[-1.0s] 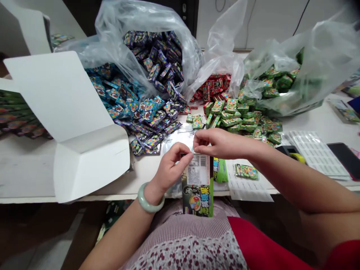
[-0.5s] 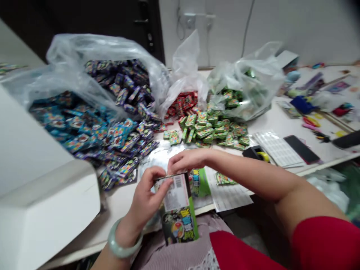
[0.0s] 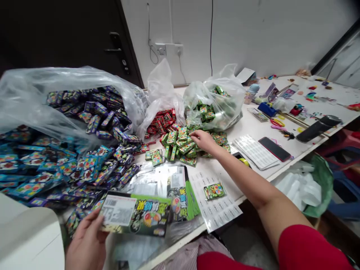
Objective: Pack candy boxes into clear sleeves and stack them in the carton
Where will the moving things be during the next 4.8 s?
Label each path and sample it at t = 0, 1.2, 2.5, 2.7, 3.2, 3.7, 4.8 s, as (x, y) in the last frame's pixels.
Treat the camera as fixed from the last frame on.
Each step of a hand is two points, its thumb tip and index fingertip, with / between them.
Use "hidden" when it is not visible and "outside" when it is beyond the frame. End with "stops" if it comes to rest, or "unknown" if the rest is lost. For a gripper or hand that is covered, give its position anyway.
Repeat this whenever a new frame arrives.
clear sleeve with black and green printed card: hidden (147, 207) (124, 211) (123, 210) (122, 210) (128, 208) (120, 223)
right hand: (191, 137)/(189, 135) (175, 172)/(173, 166) (157, 127)/(156, 123) (158, 126)/(158, 124) (150, 136)/(151, 134) (151, 173)/(149, 159) (130, 170)/(133, 166)

